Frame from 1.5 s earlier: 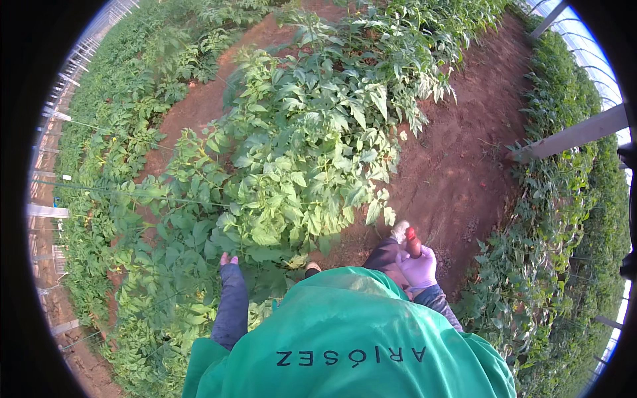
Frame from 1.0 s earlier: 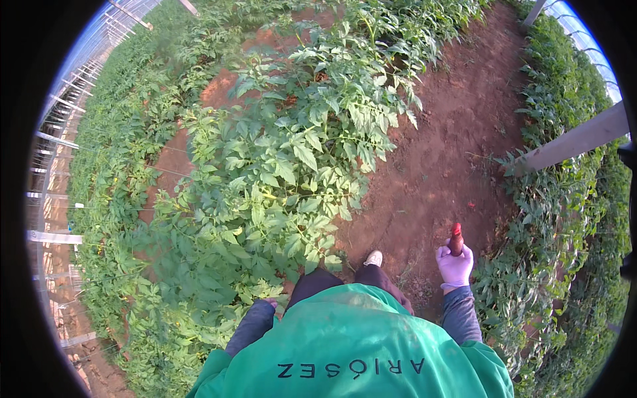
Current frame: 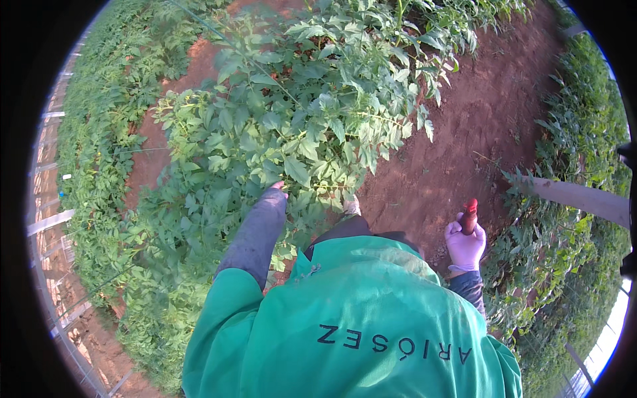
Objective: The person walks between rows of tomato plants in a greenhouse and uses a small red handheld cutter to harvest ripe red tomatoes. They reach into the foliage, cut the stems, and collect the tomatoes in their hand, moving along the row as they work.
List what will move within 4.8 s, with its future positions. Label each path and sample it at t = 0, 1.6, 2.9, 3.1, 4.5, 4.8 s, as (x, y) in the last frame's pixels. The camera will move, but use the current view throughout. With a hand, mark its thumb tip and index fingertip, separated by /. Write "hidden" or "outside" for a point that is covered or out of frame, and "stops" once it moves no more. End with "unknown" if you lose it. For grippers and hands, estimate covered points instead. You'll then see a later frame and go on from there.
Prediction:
small red bottle with red nozzle: (469, 219) (289, 160) (361, 196) (397, 204) (524, 124) (541, 120)
left hand: (286, 189)/(287, 183) (382, 269)/(369, 266) (368, 271)/(358, 272) (358, 269)/(348, 269) (394, 94)/(382, 83) (402, 55)/(389, 46)
right hand: (479, 226)/(467, 213) (291, 161)/(291, 151) (369, 189)/(362, 189) (404, 196)/(395, 198) (534, 124)/(521, 121) (548, 119)/(538, 117)

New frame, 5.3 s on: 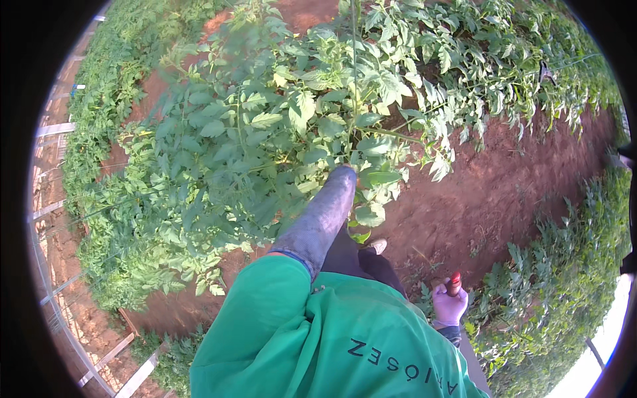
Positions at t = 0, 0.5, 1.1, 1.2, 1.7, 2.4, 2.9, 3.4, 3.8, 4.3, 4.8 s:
small red bottle with red nozzle: (454, 286) (422, 257) (300, 169) (291, 150) (281, 138) (289, 146) (297, 151) (288, 178) (288, 175) (312, 203) (438, 275)
left hand: (363, 161)/(359, 140) (285, 139)/(278, 126) (268, 146)/(264, 134) (270, 148)/(267, 135) (280, 152)/(279, 139) (280, 159)/(280, 146) (278, 161)/(279, 149) (276, 172)/(277, 156) (278, 172)/(281, 156) (277, 161)/(267, 149) (286, 200)/(286, 191)
right hand: (463, 289)/(453, 279) (435, 257)/(423, 247) (310, 158)/(301, 155) (302, 141)/(293, 138) (287, 136)/(289, 129) (290, 147)/(293, 138) (302, 138)/(299, 139) (276, 167)/(278, 169) (282, 159)/(281, 161) (303, 182)/(300, 184) (443, 255)/(440, 259)

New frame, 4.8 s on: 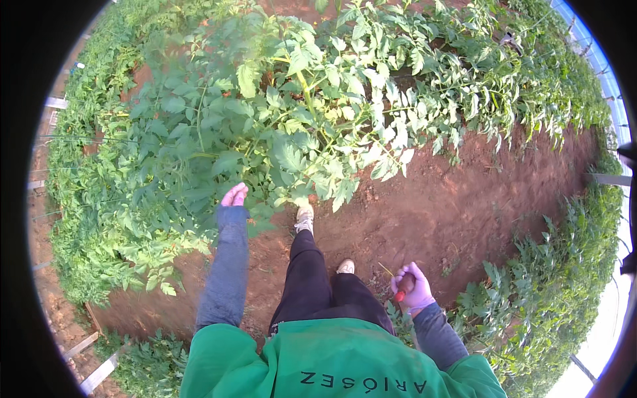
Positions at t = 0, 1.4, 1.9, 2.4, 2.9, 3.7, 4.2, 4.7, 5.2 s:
small red bottle with red nozzle: (405, 287) (441, 234) (500, 249) (541, 269) (551, 223) (511, 82) (508, 79) (512, 79) (514, 81)
left hand: (240, 190)/(241, 181) (308, 144)/(311, 137) (256, 170)/(263, 172) (423, 161)/(418, 161) (494, 82)/(490, 80) (482, 93)/(484, 96) (484, 62)/(481, 64) (476, 66)/(482, 74) (477, 67)/(481, 77)
right hand: (412, 264)/(408, 268) (451, 228)/(442, 223) (507, 247)/(501, 240) (544, 272)/(542, 264) (556, 225)/(550, 217) (512, 75)/(511, 78) (516, 75)/(509, 73) (514, 77)/(513, 73) (516, 80)/(517, 76)

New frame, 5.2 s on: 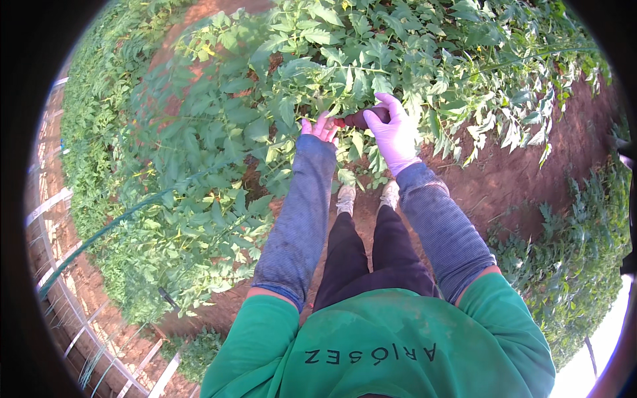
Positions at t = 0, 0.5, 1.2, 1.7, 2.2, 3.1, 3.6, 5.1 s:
small red bottle with red nozzle: (363, 118) (359, 133) (481, 299) (533, 266) (490, 117) (433, 85) (438, 83) (548, 245)
left hand: (300, 119)/(328, 115) (296, 126)/(316, 121) (313, 169)/(318, 168) (461, 112)/(453, 101) (408, 179)/(401, 177) (411, 194)/(404, 188) (415, 194)/(412, 190) (471, 105)/(470, 104)
right hand: (367, 114)/(378, 96) (370, 127)/(376, 115) (487, 302)/(484, 294) (541, 267)/(537, 260) (495, 124)/(496, 113) (439, 86)/(439, 78) (443, 84)/(443, 75) (553, 248)/(550, 239)

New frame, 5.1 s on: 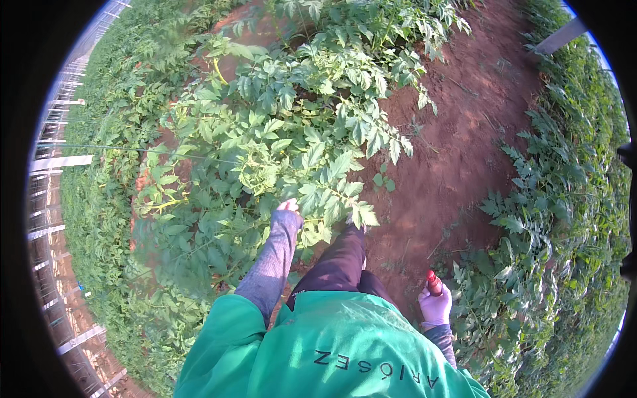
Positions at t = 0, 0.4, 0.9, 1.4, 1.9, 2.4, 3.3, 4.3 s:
small red bottle with red nozzle: (434, 285) (425, 231) (404, 190) (455, 164) (523, 134) (524, 92) (514, 69) (489, 44)
left hand: (293, 210)/(295, 207) (279, 186)/(279, 185) (281, 191)/(281, 191) (285, 229)/(283, 230) (337, 242)/(334, 242) (389, 149)/(383, 152) (367, 54)/(365, 53) (425, 59)/(418, 60)
right hand: (444, 283)/(435, 276) (438, 228)/(425, 223) (418, 182)/(406, 182) (467, 160)/(454, 157) (526, 132)/(518, 128) (527, 89)/(519, 86) (515, 68)/(507, 65) (488, 41)/(482, 43)

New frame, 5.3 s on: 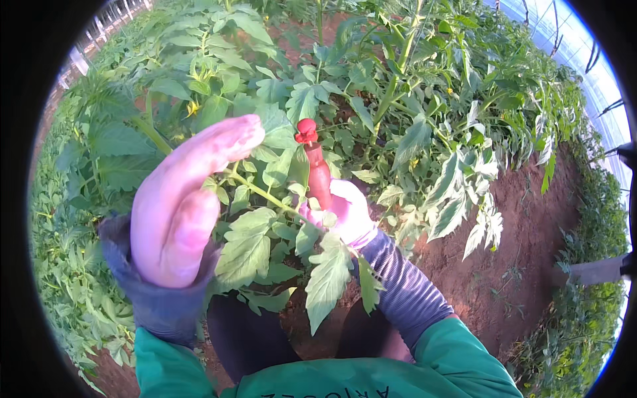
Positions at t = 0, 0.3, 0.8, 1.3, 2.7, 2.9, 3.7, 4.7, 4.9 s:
small red bottle with red nozzle: (317, 174) (304, 193) (255, 211) (267, 211) (192, 286) (195, 338) (178, 342) (240, 252) (204, 274)
left hand: (203, 218)/(224, 180) (252, 255)/(239, 232) (270, 236)/(262, 196) (280, 238)/(272, 197) (214, 315)/(198, 258) (215, 361)/(207, 299) (192, 364)/(181, 316) (232, 273)/(239, 233) (203, 287)/(196, 244)
right hand: (338, 183)/(307, 162) (306, 212)/(303, 180) (329, 235)/(330, 215) (390, 142)/(392, 125) (381, 120)/(375, 112) (335, 234)/(327, 229) (204, 191)/(212, 184) (212, 204)/(212, 200) (215, 197)/(214, 197)

